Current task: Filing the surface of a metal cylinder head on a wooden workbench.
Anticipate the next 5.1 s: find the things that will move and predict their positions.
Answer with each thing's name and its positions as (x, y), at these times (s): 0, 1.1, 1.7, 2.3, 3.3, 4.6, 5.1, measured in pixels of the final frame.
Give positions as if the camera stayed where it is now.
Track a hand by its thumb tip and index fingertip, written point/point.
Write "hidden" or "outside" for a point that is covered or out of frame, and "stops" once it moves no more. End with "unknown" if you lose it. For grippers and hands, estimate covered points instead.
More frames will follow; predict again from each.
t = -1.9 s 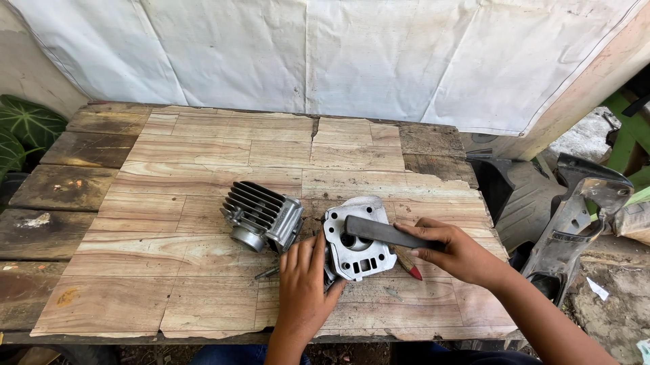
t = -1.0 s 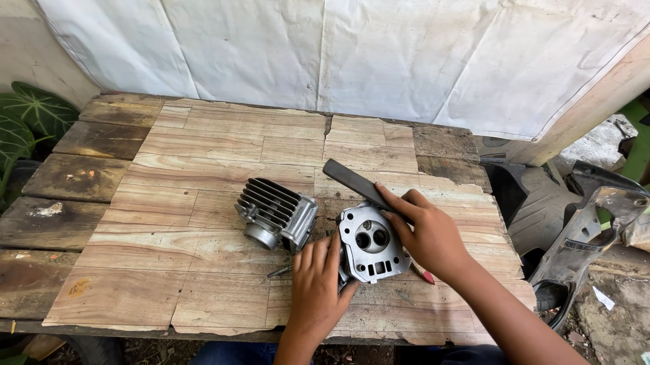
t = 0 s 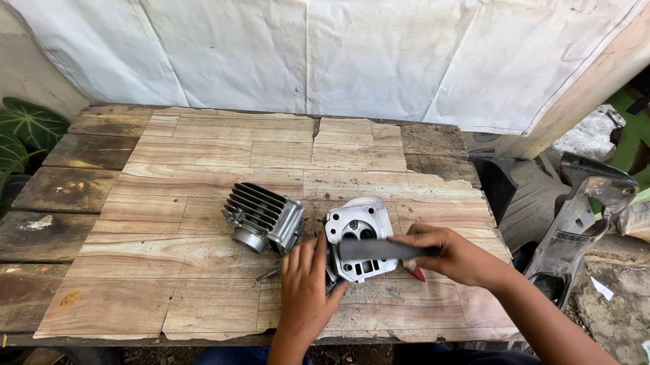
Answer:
dark gray wire brush: (390, 249) (399, 244) (401, 258) (400, 253) (351, 188) (343, 197) (376, 199)
right hand: (407, 268)/(384, 240) (417, 260)/(398, 239) (418, 273)/(393, 247) (422, 267)/(392, 241) (371, 215)/(367, 183) (366, 226)/(358, 192) (392, 225)/(384, 192)

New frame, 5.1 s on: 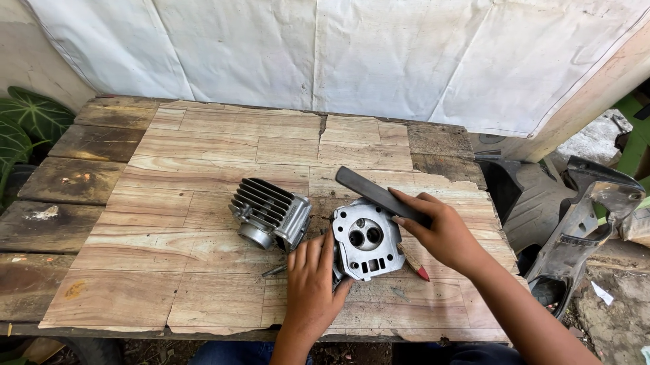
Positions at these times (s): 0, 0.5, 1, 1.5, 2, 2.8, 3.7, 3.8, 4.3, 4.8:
dark gray wire brush: (382, 197) (402, 233) (354, 188) (381, 194) (400, 242) (354, 196) (395, 216) (386, 204) (353, 192) (400, 222)
right hand: (398, 223)/(391, 190) (422, 252)/(400, 220) (374, 216)/(371, 182) (397, 221)/(392, 187) (422, 262)/(398, 231) (373, 220)/(367, 188) (414, 241)/(400, 205) (401, 230)/(393, 196) (372, 215)/(368, 186) (420, 245)/(404, 212)

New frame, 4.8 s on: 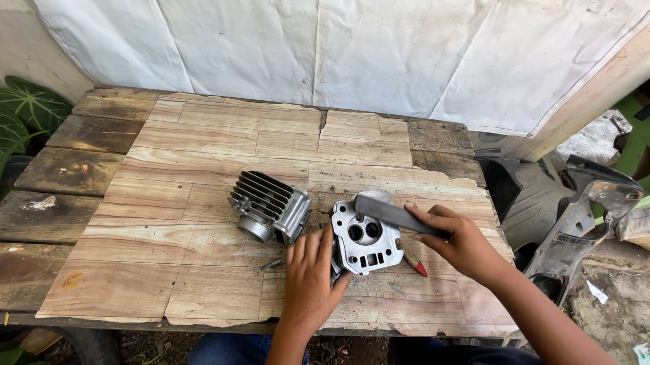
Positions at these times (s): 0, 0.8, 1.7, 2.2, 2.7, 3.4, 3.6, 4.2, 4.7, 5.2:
dark gray wire brush: (401, 217) (350, 188) (402, 235) (365, 185) (376, 191) (392, 220) (380, 196) (371, 190) (403, 242) (369, 189)
right hand: (420, 240)/(405, 206) (373, 214)/(367, 182) (424, 252)/(407, 224) (385, 207)/(381, 178) (395, 215)/(388, 184) (410, 236)/(396, 209) (397, 219)/(391, 189) (390, 215)/(384, 184) (422, 258)/(402, 231) (389, 213)/(383, 184)

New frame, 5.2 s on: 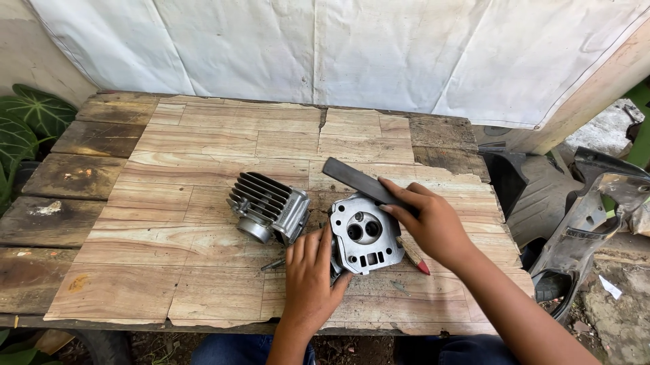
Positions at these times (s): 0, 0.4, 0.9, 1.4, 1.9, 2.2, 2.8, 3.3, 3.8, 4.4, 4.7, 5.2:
dark gray wire brush: (368, 187) (377, 200) (432, 186) (411, 192) (416, 200) (413, 225) (393, 260) (377, 270) (389, 243) (377, 278) (378, 273) (381, 284)
silver cylinder head with valves and studs: (364, 235) (365, 234) (364, 233) (371, 250) (363, 258) (363, 265) (365, 266) (359, 262) (361, 266) (357, 264) stops
left hand: (353, 272)/(328, 223) (353, 271)/(329, 223) (354, 270)/(327, 221) (351, 281)/(336, 241) (340, 298)/(332, 250) (357, 298)/(329, 253) (361, 292)/(369, 270) (376, 287)/(364, 273) (372, 286)/(355, 274) (366, 275)/(344, 270) (367, 279)/(345, 269) (369, 284)/(348, 267)
right hand: (388, 211)/(381, 181) (396, 223)/(386, 191) (425, 214)/(420, 219) (389, 238)/(400, 237) (389, 266)/(384, 230) (392, 287)/(388, 253) (401, 306)/(385, 262) (404, 269)/(379, 250) (410, 247)/(392, 229) (398, 262)/(374, 260) (400, 253)/(375, 257) (396, 261)/(374, 268)

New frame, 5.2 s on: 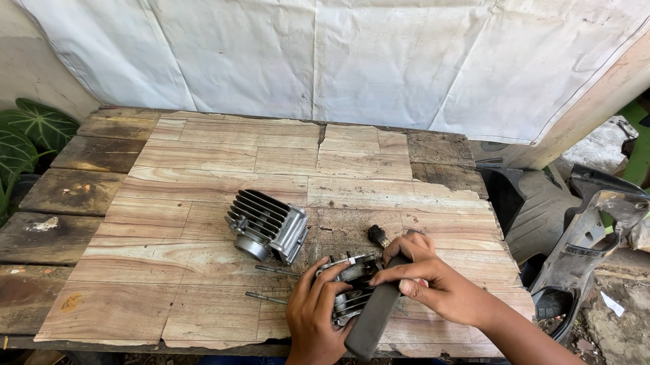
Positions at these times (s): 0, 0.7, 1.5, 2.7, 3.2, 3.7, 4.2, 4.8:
dark gray wire brush: (380, 308) (381, 290) (385, 278) (397, 284) (398, 287) (393, 282) stops
left hand: (368, 306)/(347, 289) (366, 305)/(346, 293) (382, 312)/(346, 292) stops
right hand: (395, 284)/(373, 291) (400, 271)/(377, 275) (404, 265)/(386, 270) (418, 278)/(392, 270) (417, 283)/(391, 271) (413, 279)/(393, 266) stops

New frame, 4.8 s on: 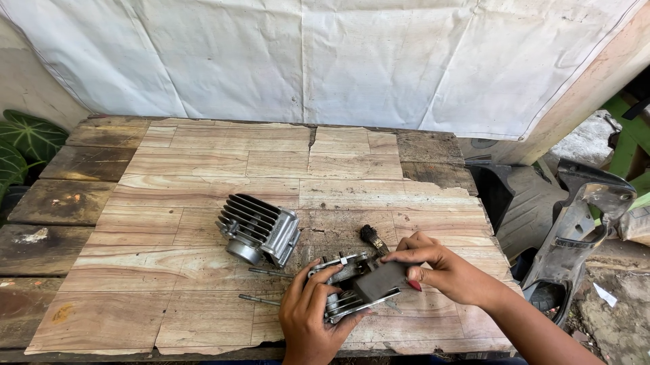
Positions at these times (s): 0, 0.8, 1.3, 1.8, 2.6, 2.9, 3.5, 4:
dark gray wire brush: (385, 279) (382, 271) (385, 275) (382, 278) (393, 292) (394, 284) (389, 262) (383, 279)
right hand: (405, 274)/(383, 265) (402, 268)/(383, 261) (407, 270)/(381, 263) (401, 277)/(383, 268) (411, 283)/(387, 279) (412, 275)/(388, 267) (407, 260)/(389, 250) (403, 277)/(384, 267)

